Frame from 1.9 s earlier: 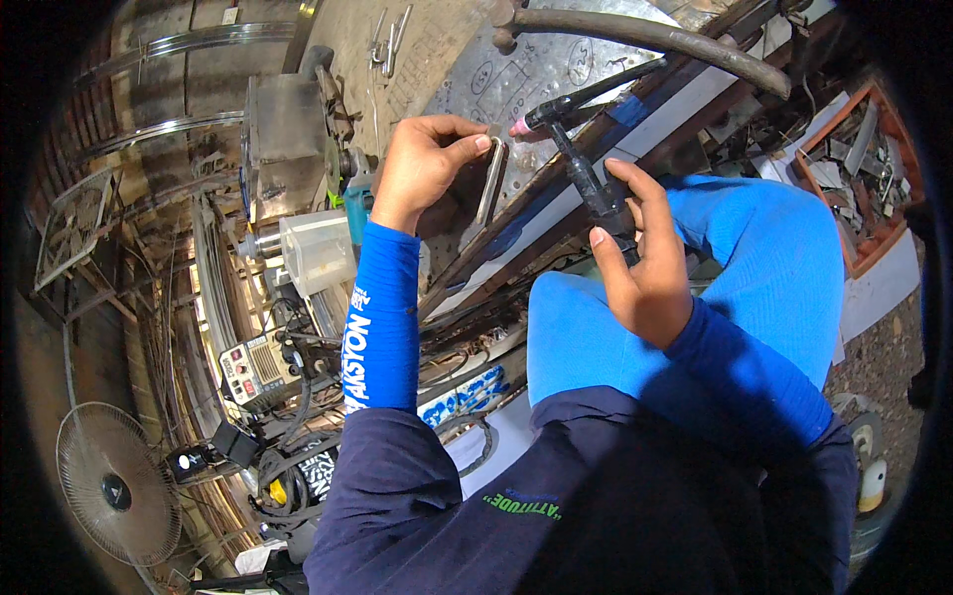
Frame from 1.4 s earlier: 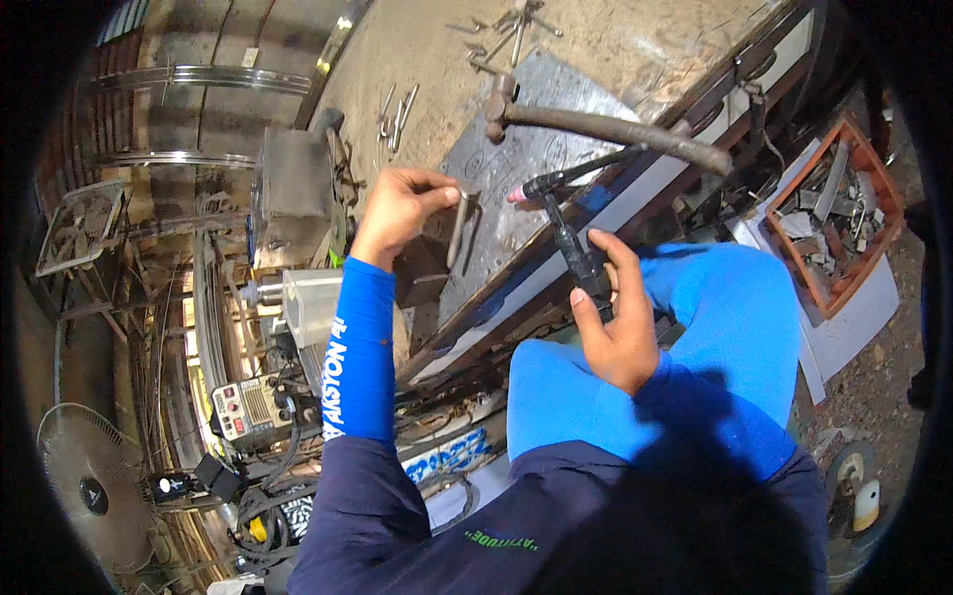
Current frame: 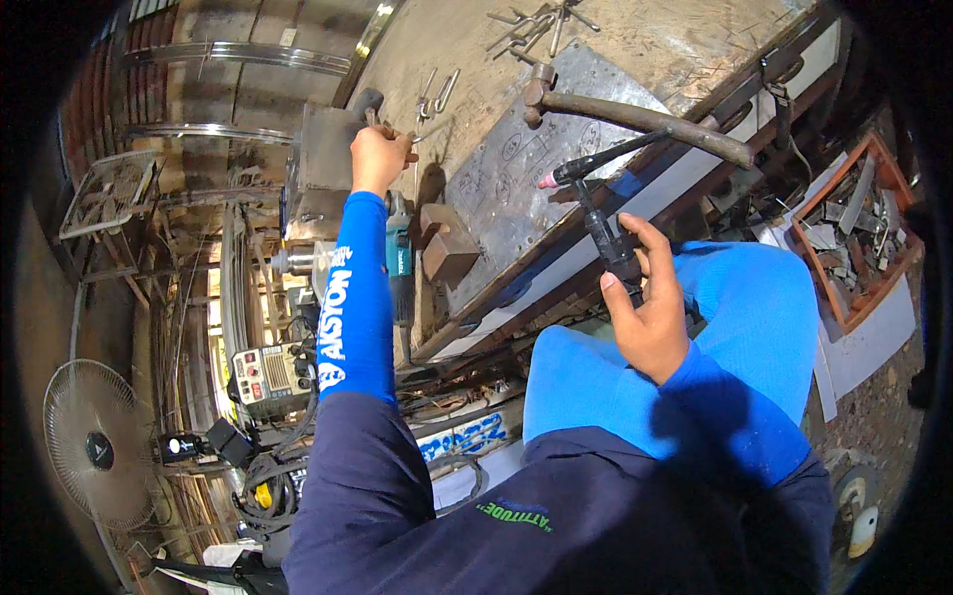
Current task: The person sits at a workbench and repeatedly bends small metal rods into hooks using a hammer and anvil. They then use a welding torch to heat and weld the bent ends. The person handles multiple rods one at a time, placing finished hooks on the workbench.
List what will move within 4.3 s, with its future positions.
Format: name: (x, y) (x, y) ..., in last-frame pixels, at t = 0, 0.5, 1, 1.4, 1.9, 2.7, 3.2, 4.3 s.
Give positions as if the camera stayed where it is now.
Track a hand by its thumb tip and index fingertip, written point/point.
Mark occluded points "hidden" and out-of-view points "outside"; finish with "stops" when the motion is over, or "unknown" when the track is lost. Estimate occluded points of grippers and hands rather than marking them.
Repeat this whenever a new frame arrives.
black TIG welding torch with pink nozzle: (593, 216) (594, 223) (595, 221) (837, 284) (838, 374) hidden hidden hidden
ball-peen hammer: (625, 115) (625, 115) (625, 115) (625, 115) (625, 115) (612, 66) (616, 76) (460, 245)
small bent metal rod hook: (423, 137) (451, 161) (456, 157) (435, 209) (446, 239) (440, 207) (429, 221) (421, 225)
left hand: (405, 137)/(405, 144) (445, 155)/(443, 151) (433, 157)/(430, 151) (386, 209)/(390, 195) (423, 273)/(424, 261) (469, 238)/(466, 243) (470, 244)/(451, 236) (467, 253)/(456, 245)
right hand: (613, 277)/(626, 218) (611, 281)/(627, 222) (612, 278)/(630, 217) (841, 344)/(806, 309) (841, 339)/(829, 380) (626, 79)/(634, 57) (625, 94)/(644, 91) (506, 265)/(424, 244)

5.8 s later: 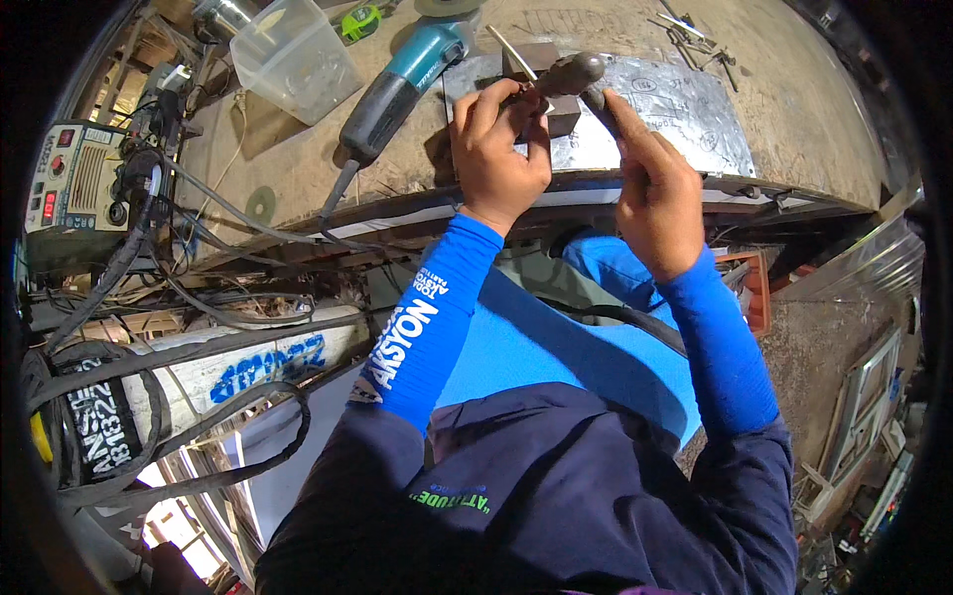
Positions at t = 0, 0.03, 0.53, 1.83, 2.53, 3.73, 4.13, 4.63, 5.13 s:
black TIG welding torch with pink nozzle: hidden hidden hidden hidden hidden hidden hidden (699, 376) (742, 336)
ball-peen hammer: (610, 119) (611, 119) (596, 110) (612, 127) (609, 118) (680, 98) (723, 130) stops
small bent metal rod hook: (517, 58) (516, 58) (514, 49) (508, 52) (509, 49) (511, 56) (531, 77) (630, 144) (635, 105)
left hand: (540, 121)/(535, 107) (540, 122)/(536, 107) (546, 116)/(543, 98) (539, 115)/(535, 99) (542, 116)/(544, 95) (551, 117)/(539, 100) (534, 118)/(530, 103) (609, 132)/(613, 124) (629, 78)/(629, 55)
right hand: (629, 162)/(610, 93) (631, 162)/(611, 92) (636, 160)/(594, 89) (627, 134)/(619, 98) (635, 154)/(592, 94) (686, 111)/(683, 85) (758, 228)/(767, 199) (710, 373)/(706, 375) (736, 342)/(750, 343)

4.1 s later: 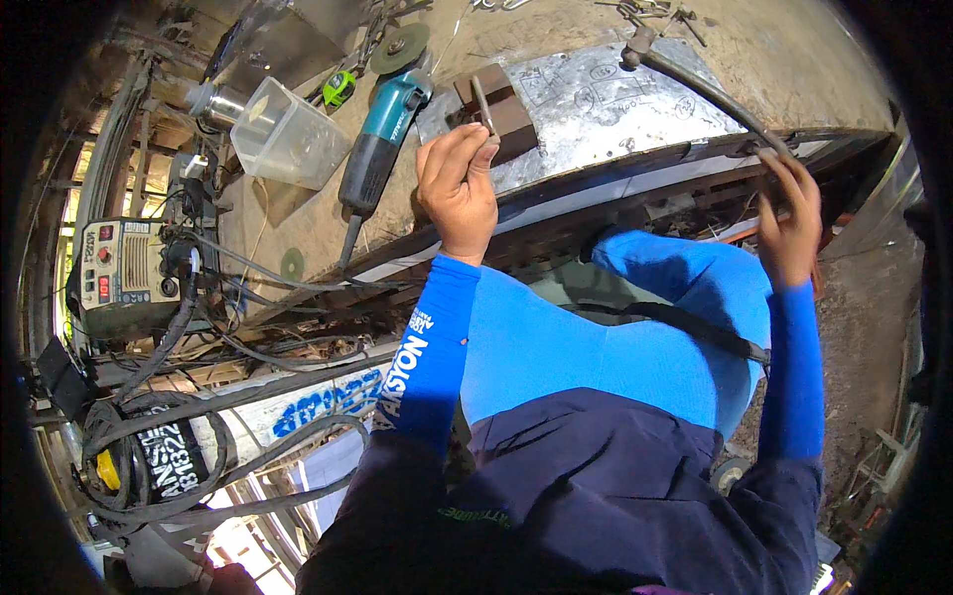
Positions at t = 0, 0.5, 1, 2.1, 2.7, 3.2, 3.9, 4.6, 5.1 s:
black TIG welding torch with pink nozzle: hidden (752, 363) (786, 312) (695, 174) (719, 177) (654, 179) (644, 182) stops
small bent metal rod hook: (482, 107) (595, 141) (594, 100) (570, 139) (565, 144) stops
left hand: (498, 144)/(489, 132) (568, 137)/(571, 128) (576, 76)/(571, 52) (576, 102)/(574, 94) (573, 117)/(569, 110) stops
right hand: (768, 190)/(766, 155) (762, 358)/(761, 361) (779, 320)/(796, 317) (694, 220)/(716, 187) (712, 217)/(733, 185) (655, 230)/(675, 190) (644, 231)/(670, 194) (636, 237)/(665, 199) (639, 230)/(667, 195)

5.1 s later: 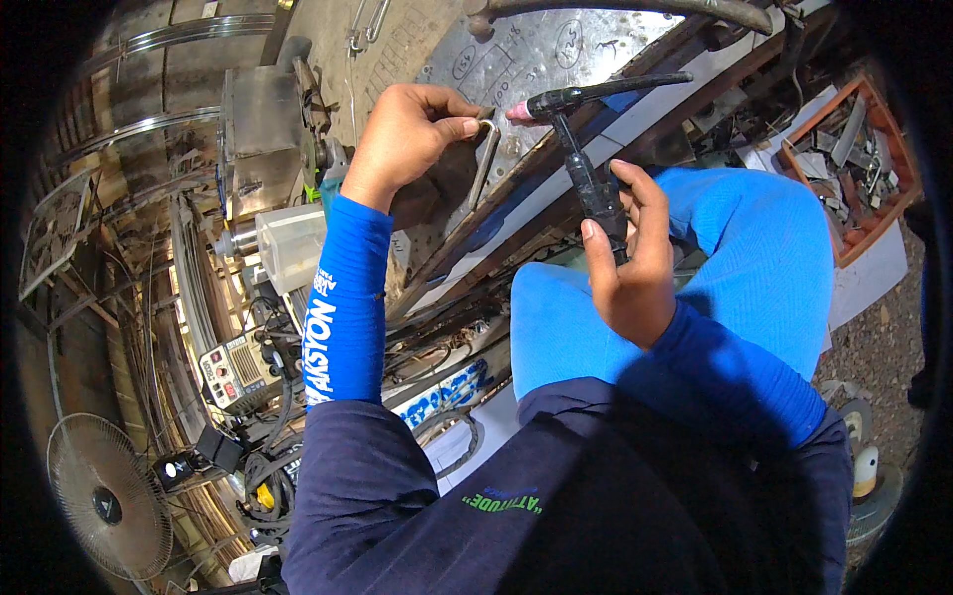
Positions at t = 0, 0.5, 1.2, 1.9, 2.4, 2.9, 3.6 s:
black TIG welding torch with pink nozzle: (579, 164) (609, 149) (629, 142) (643, 139) (641, 151) (616, 154) (596, 153)
small bent metal rod hook: hidden hidden hidden hidden (404, 79) (484, 132) (489, 161)
left hand: (474, 129)/(472, 117) (461, 129)/(460, 121) (312, 3)/(301, 6) (363, 54)/(355, 57) (360, 91)/(359, 97) (471, 94)/(463, 84) (475, 126)/(461, 120)
right hand: (592, 229)/(615, 170) (617, 213)/(644, 156) (637, 206)/(664, 145) (653, 203)/(680, 141) (648, 209)/(679, 142) (635, 214)/(651, 151) (620, 212)/(636, 150)

